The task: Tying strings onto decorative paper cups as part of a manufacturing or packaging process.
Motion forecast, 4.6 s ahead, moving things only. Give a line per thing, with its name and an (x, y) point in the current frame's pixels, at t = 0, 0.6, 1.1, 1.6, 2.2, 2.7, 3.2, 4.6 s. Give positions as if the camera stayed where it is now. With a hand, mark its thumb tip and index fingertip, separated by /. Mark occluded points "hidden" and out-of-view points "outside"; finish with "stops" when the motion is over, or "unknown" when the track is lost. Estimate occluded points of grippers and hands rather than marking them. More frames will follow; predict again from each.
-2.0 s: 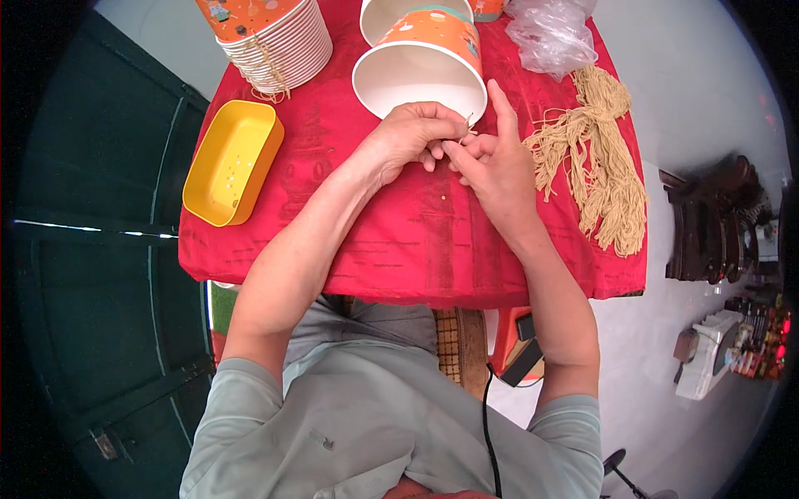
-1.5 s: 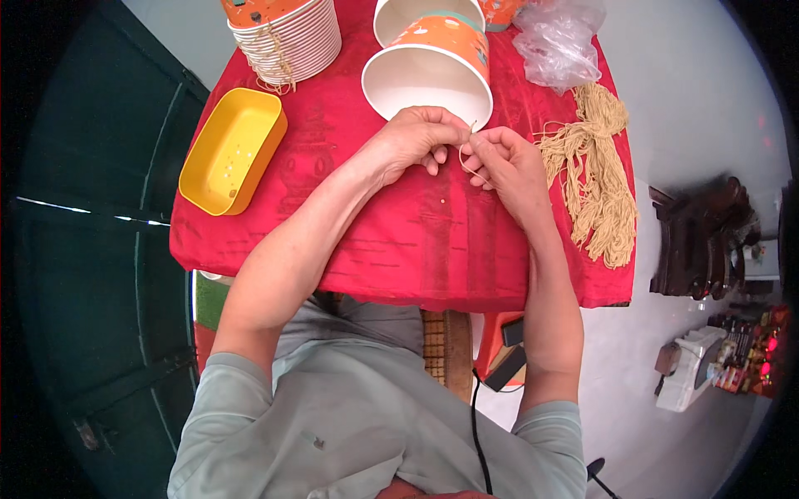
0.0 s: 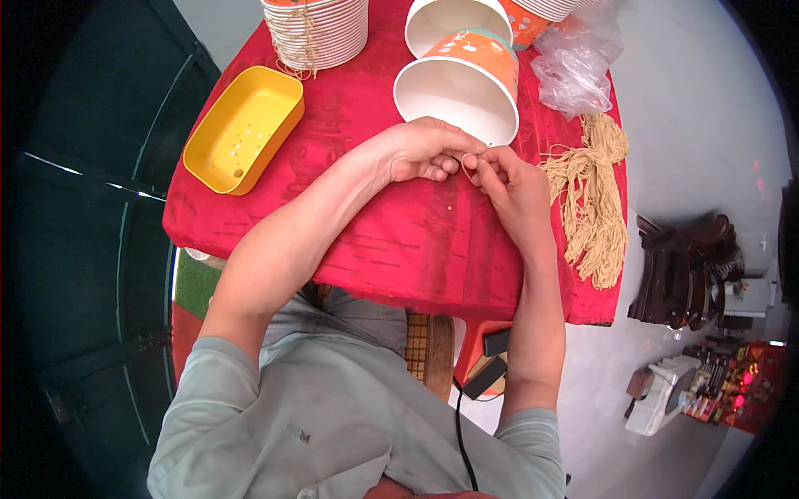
orange patterned paper cup: (459, 86) (447, 82) (442, 80) (447, 82) (449, 82) (442, 80) stops
piece of tan string: (467, 158) (476, 153) (482, 145) (477, 150) (478, 166) (466, 161) (465, 147) (468, 149)
right hand: (481, 163)/(479, 163) (480, 166)/(485, 162) (492, 155)/(496, 153) (487, 151)/(493, 145) (492, 149)/(496, 141) (498, 145)/(492, 141) (486, 147)/(480, 139) (488, 144)/(473, 153)

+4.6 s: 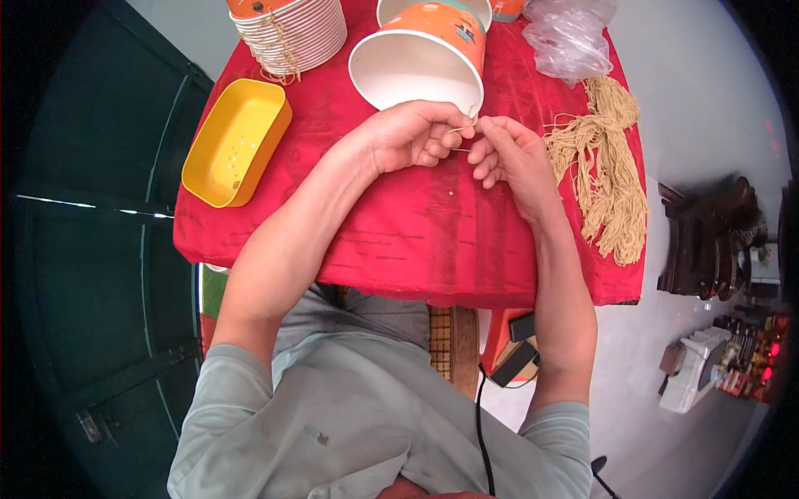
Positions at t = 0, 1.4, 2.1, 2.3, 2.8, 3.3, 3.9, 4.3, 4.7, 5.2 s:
piece of tan string: (463, 130) (463, 148) (460, 146) (461, 145) (449, 134) (445, 142) (447, 154) (447, 151) (452, 153) (454, 146)
left hand: (465, 121)/(465, 133) (463, 120)/(463, 132) (464, 119)/(464, 136) (465, 120)/(465, 136) (447, 110)/(444, 125) (448, 127)/(456, 136) (443, 135)/(450, 143) (439, 129)/(453, 134) (438, 130)/(456, 134) (435, 119)/(453, 127)
right hand: (484, 121)/(471, 133) (472, 135)/(469, 142) (482, 122)/(468, 130) (480, 126)/(470, 128) (481, 126)/(472, 128) (472, 132)/(467, 131) stops

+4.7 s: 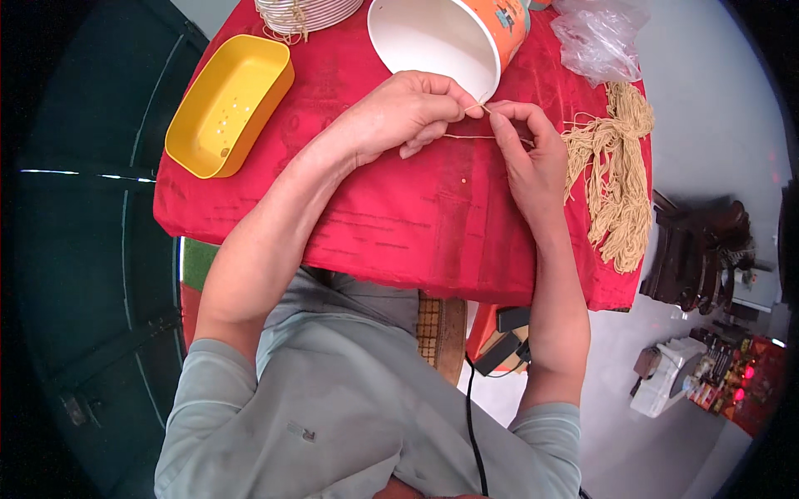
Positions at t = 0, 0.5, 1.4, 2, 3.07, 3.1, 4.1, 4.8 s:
orange patterned paper cup: (447, 32) (450, 41) (487, 46) (507, 57) (481, 54) (482, 51) (476, 34) (471, 42)
piece of tan string: (469, 136) (476, 130) (488, 115) (491, 115) (418, 61) (403, 48) (462, 81) (474, 80)
left hand: (458, 110)/(477, 117) (460, 98)/(477, 108) (499, 82)/(480, 88) (497, 99)/(477, 92) (372, 35)/(389, 76) (335, 4)/(353, 48) (445, 74)/(436, 65) (458, 70)/(454, 79)
right hand: (496, 118)/(495, 113) (496, 122)/(506, 113) (492, 116)/(496, 116) (493, 127)/(510, 123) (469, 124)/(483, 117) (472, 119)/(485, 112) (478, 94)/(493, 81) (480, 91)/(495, 82)

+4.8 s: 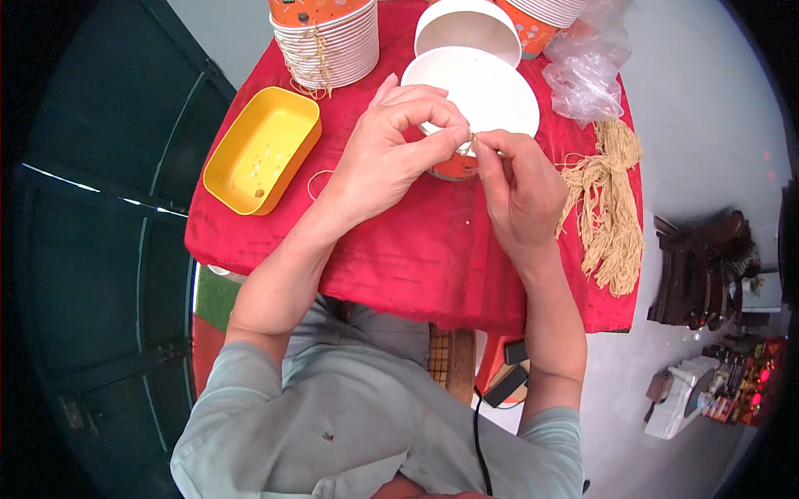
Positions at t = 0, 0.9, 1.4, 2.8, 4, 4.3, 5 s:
piece of tan string: (472, 141) (463, 142) (459, 140) (462, 144) (455, 139) (462, 141) (464, 143)
left hand: (459, 134)/(456, 141) (452, 145)/(449, 142) (450, 145)/(445, 139) (446, 147)/(454, 135) (450, 136)/(446, 142) (455, 140)/(450, 144) (450, 131)/(443, 131)
right hand: (477, 149)/(488, 142) (478, 150)/(488, 136) (463, 157)/(473, 149) (467, 159)/(479, 157) (459, 156)/(471, 138) (459, 156)/(469, 140) (471, 154)/(478, 145)

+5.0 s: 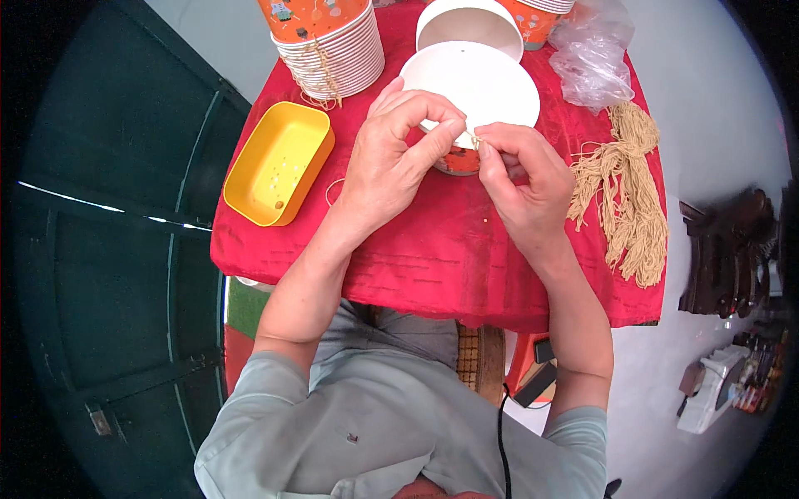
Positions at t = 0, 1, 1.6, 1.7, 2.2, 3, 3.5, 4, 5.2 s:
orange patterned paper cup: (469, 104) (469, 99) (468, 95) (464, 97) (484, 155) (488, 114) (486, 102) (484, 100) (456, 212)
piece of tan string: (473, 138) (478, 145) (483, 146) (479, 148) (468, 167) (418, 217) (474, 130) (488, 126) (518, 135)
left hand: (457, 128)/(450, 129) (466, 136)/(461, 133) (458, 134)/(454, 131) (455, 142)/(454, 139) (405, 175)/(420, 137) (447, 142)/(454, 113) (468, 128)/(473, 98) (478, 128)/(483, 105) (455, 128)/(454, 144)
right hand: (482, 150)/(487, 140) (473, 160)/(479, 137) (482, 152)/(487, 139) (489, 148)/(500, 144) (536, 128)/(537, 143) (500, 139)/(512, 138) (442, 174)/(458, 157) (460, 166)/(461, 161) (551, 110)/(530, 103)

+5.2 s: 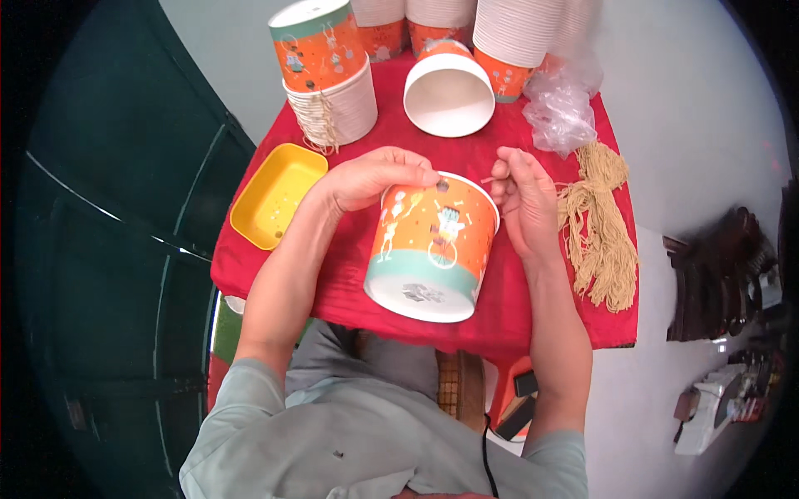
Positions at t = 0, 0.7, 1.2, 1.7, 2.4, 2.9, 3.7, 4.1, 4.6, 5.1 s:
orange patterned paper cup: (432, 246) (444, 223) (467, 250) (468, 246) (466, 249) (454, 243) (440, 174) (439, 147) (445, 148) (439, 153)
piece of tan string: (488, 180) (512, 153) (523, 181) (517, 176) (521, 167) (473, 198) (496, 134) (498, 146) stops
left hand: (433, 173)/(432, 187) (442, 173)/(444, 155) (477, 222)/(481, 211) (480, 217)/(485, 214) (474, 217)/(471, 223) (461, 199)/(455, 212) (434, 165)/(437, 141) (448, 182)/(459, 164) (454, 188)/(457, 145) (448, 182)/(463, 156)
right hand: (516, 156)/(499, 151) (524, 179)/(518, 157) (506, 198)/(500, 161) (499, 194)/(496, 157) (509, 181)/(522, 168) (474, 208)/(470, 186) (498, 164)/(498, 158) (481, 174)/(489, 164) (480, 177)/(488, 171) (481, 182)/(486, 173)

